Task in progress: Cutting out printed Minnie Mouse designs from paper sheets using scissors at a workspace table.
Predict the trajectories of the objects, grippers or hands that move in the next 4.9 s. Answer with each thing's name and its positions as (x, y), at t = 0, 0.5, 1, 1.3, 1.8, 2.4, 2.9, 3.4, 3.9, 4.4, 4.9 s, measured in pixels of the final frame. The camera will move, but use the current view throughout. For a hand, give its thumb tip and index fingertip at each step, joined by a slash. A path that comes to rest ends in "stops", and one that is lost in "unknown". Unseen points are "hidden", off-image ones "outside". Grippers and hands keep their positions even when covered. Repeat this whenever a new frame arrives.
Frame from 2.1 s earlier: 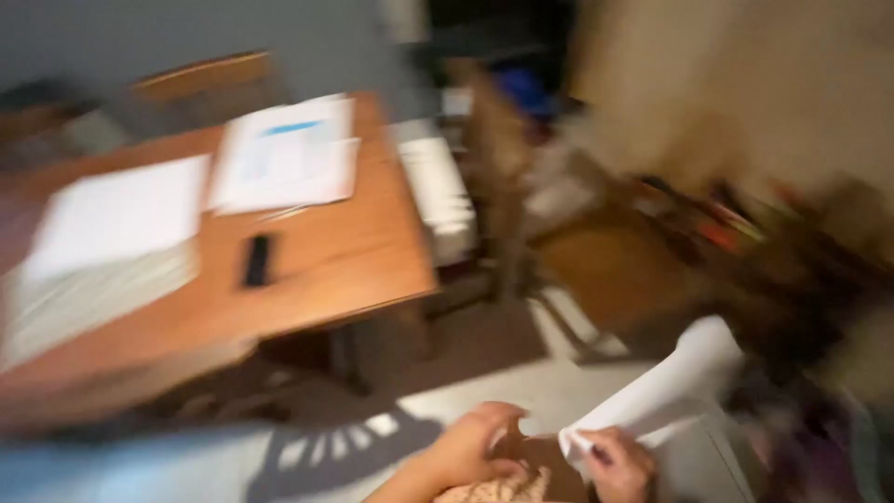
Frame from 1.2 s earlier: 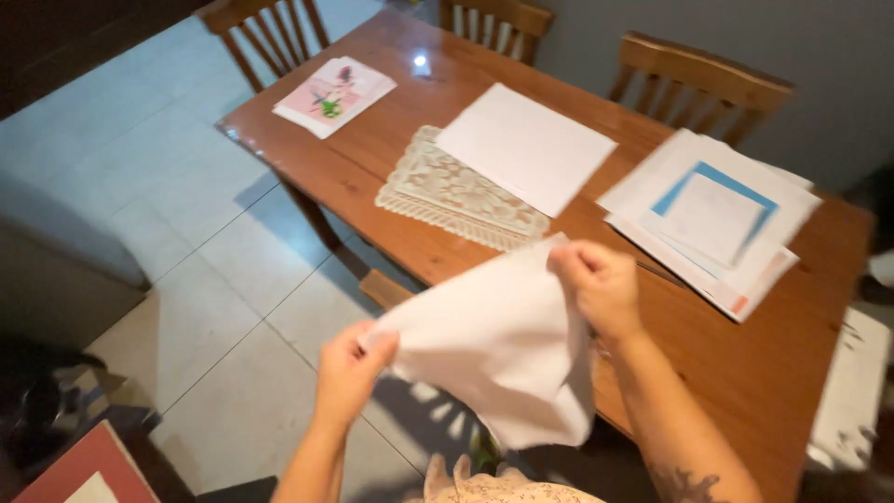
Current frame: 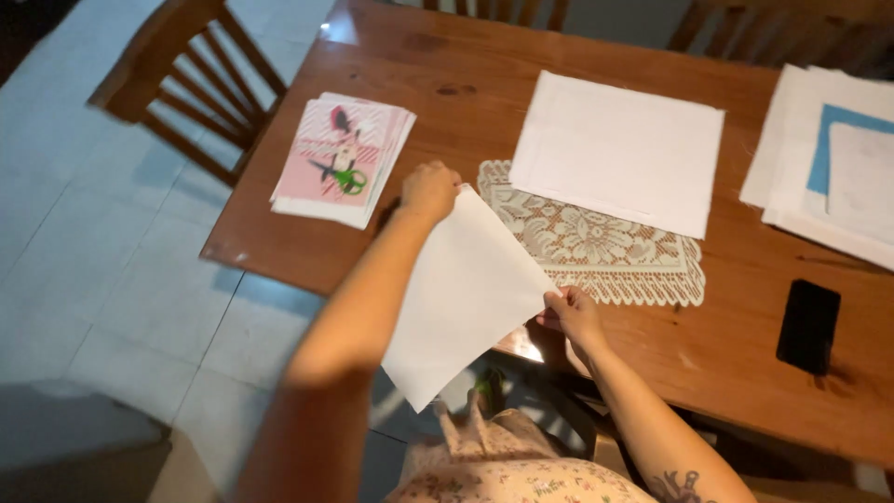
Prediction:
white fabric piece: (461, 291) (505, 276) (469, 283) (465, 279) (459, 277) (473, 279) (474, 291) (464, 253) (461, 263) (462, 270) (463, 270)
left hand: (456, 188)/(456, 187) (534, 189)/(540, 190) (424, 242)/(426, 229) (424, 233)/(424, 218) (436, 226)/(437, 213) (430, 280)/(432, 249) (431, 280)/(443, 247) (438, 210)/(449, 170) (433, 269)/(427, 234) (428, 280)/(421, 269) (424, 289)/(417, 283)
right hand: (547, 293)/(549, 298) (587, 296)/(590, 299) (479, 344)/(475, 335) (453, 335)/(450, 328) (491, 288)/(506, 277) (511, 261)/(521, 262) (518, 272)/(522, 278) (513, 247)/(530, 230) (515, 274)/(525, 276) (520, 281)/(529, 282) (526, 292)/(532, 297)

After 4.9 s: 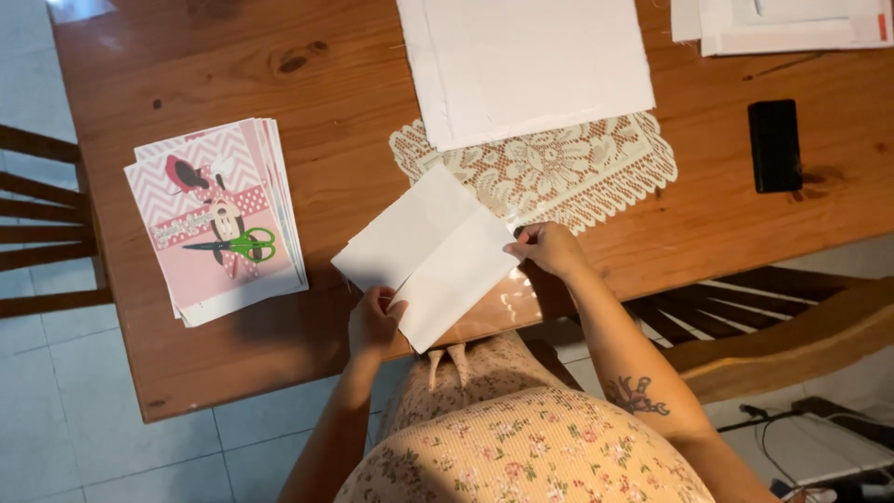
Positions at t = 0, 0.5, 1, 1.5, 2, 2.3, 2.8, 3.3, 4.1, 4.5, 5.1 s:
white fabric piece: (430, 257) (433, 257) (427, 251) (427, 246) (421, 246) (427, 244) (423, 242) (427, 232) (427, 240) (442, 259) (441, 257)
green-handled scissors: (237, 246) (237, 246) (237, 246) (237, 246) (237, 246) (237, 246) (261, 240) (434, 314) (486, 412) (482, 424) (478, 371)
left hand: (405, 303)/(394, 298) (406, 312)/(398, 308) (369, 271)/(366, 272) (360, 251)/(356, 252) (260, 245)/(255, 239) (241, 259)/(239, 233) (258, 242)/(257, 244) (424, 308)/(430, 302) (459, 275)/(465, 241) (474, 293)/(478, 259) (477, 299)/(474, 258)
right hand: (508, 253)/(516, 252) (522, 267)/(529, 263) (494, 219)/(499, 213) (470, 199)/(478, 196) (469, 226)/(475, 211) (408, 293)/(399, 258) (395, 284)/(386, 248) (441, 316)/(455, 303) (463, 421)/(483, 408) (468, 429)/(461, 435) (494, 375)/(449, 382)

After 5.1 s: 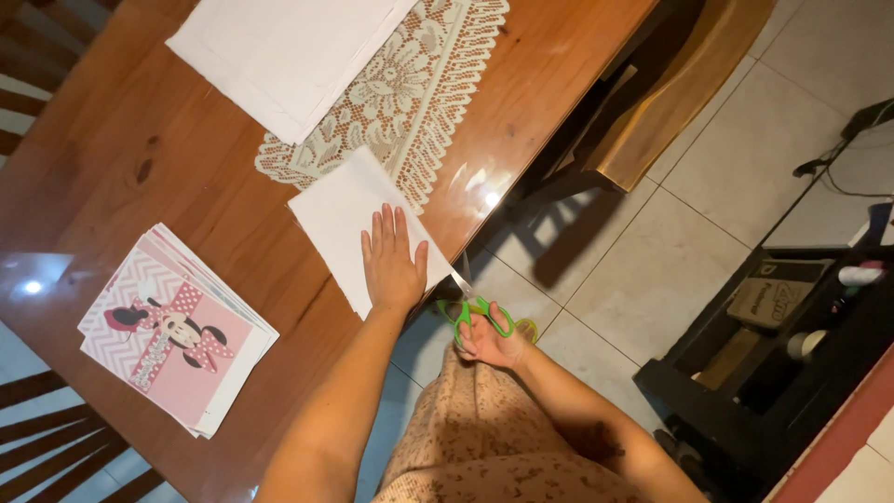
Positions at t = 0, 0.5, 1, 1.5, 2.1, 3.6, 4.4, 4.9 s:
white fabric piece: (367, 231) (372, 230) (373, 228) (376, 228) (379, 230) (385, 248) (394, 256) (398, 259)
green-handled scissors: (474, 303) (469, 302) (469, 291) (464, 283) (462, 274) (462, 269) (468, 276) (467, 279)
left hand: (424, 243)/(399, 212) (436, 244)/(402, 211) (423, 239)/(405, 210) (421, 240)/(405, 209) (425, 245)/(410, 212) (427, 218)/(404, 190) (451, 236)/(410, 203) (462, 249)/(418, 211)
right hand: (497, 298)/(466, 334) (485, 298)/(478, 329) (494, 292)/(461, 329) (484, 280)/(465, 316) (483, 268)/(450, 306) (474, 261)/(457, 301) (474, 261)/(475, 306) (468, 271)/(462, 304)

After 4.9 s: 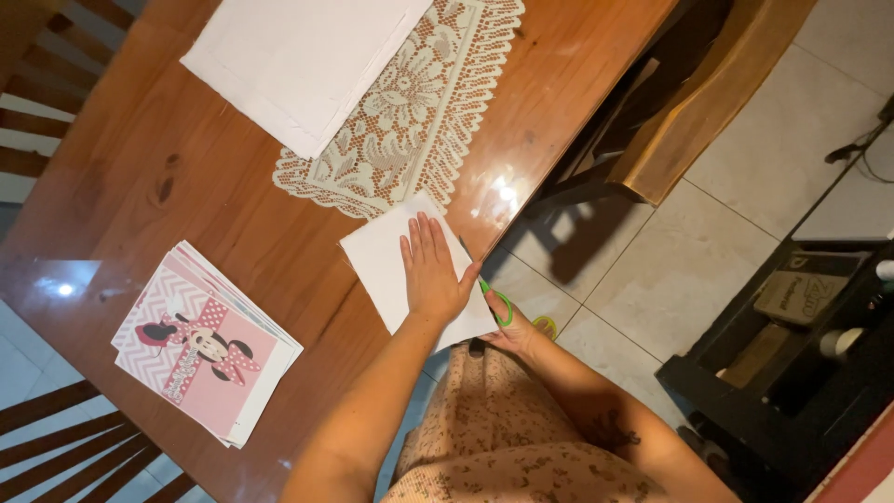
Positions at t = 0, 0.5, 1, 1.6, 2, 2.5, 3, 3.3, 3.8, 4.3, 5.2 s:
white fabric piece: (416, 272) (422, 280) (423, 282) (428, 283) (430, 282) (417, 260) (451, 254) (445, 233) (416, 170) (337, 67) (347, 97)
green-handled scissors: (486, 291) (488, 292) (484, 280) (488, 265) (495, 251) (519, 254) (502, 235) (492, 208) (353, 37) (362, 26) (427, 140)
left hand: (480, 261)/(435, 223) (489, 275)/(444, 230) (493, 290)/(454, 239) (499, 315)/(471, 250) (499, 326)/(478, 255) (455, 240)/(423, 213) (389, 221)/(386, 210) (395, 187)/(393, 190) (365, 132)/(348, 107) (308, 98)/(373, 97) (417, 218)/(389, 184)
right hand: (487, 283)/(481, 316) (477, 285)/(454, 289) (489, 280)/(483, 313) (504, 261)/(479, 295) (514, 249)/(491, 284) (497, 259)/(497, 268) (478, 244)/(486, 239) (470, 215)/(481, 199) (374, 59)/(379, 29) (338, 65)/(365, 49) (427, 155)/(440, 133)

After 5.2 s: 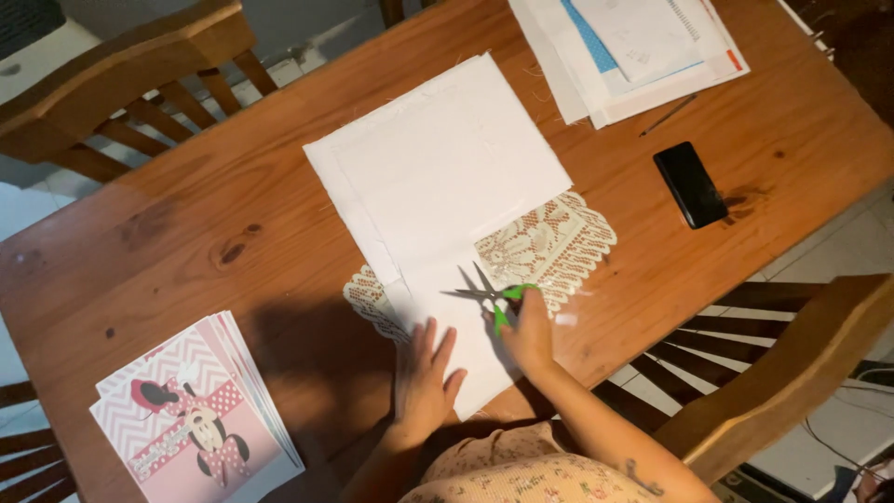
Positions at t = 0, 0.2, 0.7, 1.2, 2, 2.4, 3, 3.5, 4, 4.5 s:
white fabric piece: (426, 210) (426, 210) (426, 210) (426, 210) (423, 159) (427, 151) (511, 271) (503, 271) stops
green-handled scissors: (494, 296) (477, 288) (613, 213) (617, 163) (586, 203) (586, 201) stops
white fabric offcut: (468, 342) (465, 339) (599, 254) (619, 199) (629, 199) stops
white fabric square: hidden hidden hidden hidden hidden hidden hidden (466, 155) (483, 210) (505, 270)
left hand: (464, 369)/(452, 331) (483, 388)/(475, 346) (479, 243)/(477, 207) (459, 183)/(456, 152) (433, 149)/(429, 148) (423, 144)/(421, 164) (492, 330)/(496, 332) (487, 293)/(490, 274) (446, 247)/(437, 252) (473, 338)/(468, 335)
right hand: (491, 310)/(509, 297) (479, 306)/(491, 288) (614, 231)/(622, 217) (624, 187)/(635, 163) (602, 231)/(606, 199) (603, 228)/(607, 199) (535, 171)/(535, 160) (464, 154)/(478, 140) (543, 222)/(550, 211) (572, 286)/(587, 254)

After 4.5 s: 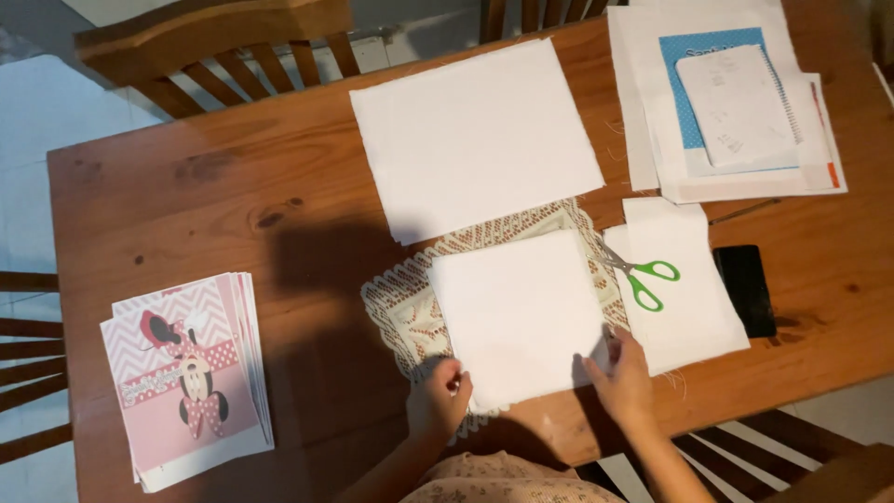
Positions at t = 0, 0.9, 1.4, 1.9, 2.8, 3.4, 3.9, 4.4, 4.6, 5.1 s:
green-handled scissors: (629, 270) (629, 270) (638, 262) (656, 247) (266, 414) (233, 429) (231, 428) (223, 433) (219, 437) (235, 447)
pink Minnie Mouse printed sheet: (184, 387) (184, 387) (184, 387) (184, 387) (184, 387) (184, 387) (175, 380) (175, 379) (178, 380) (136, 409)
left hand: (466, 376)/(463, 371) (446, 374)/(441, 348) (248, 397)/(224, 387) (226, 424)/(205, 406) (173, 468)/(148, 449) (180, 463)/(176, 465) (173, 462)/(172, 454) (174, 458)/(177, 455) (181, 456)/(182, 454) (158, 491)/(162, 469)
right hand: (583, 357)/(609, 329) (649, 288)/(659, 269) (656, 284)/(673, 261) (657, 261)/(685, 254) (298, 400)/(303, 399) (261, 425)/(274, 409) (261, 425)/(273, 410) (252, 432)/(268, 414) (246, 439)/(264, 417) (258, 454)/(285, 437)

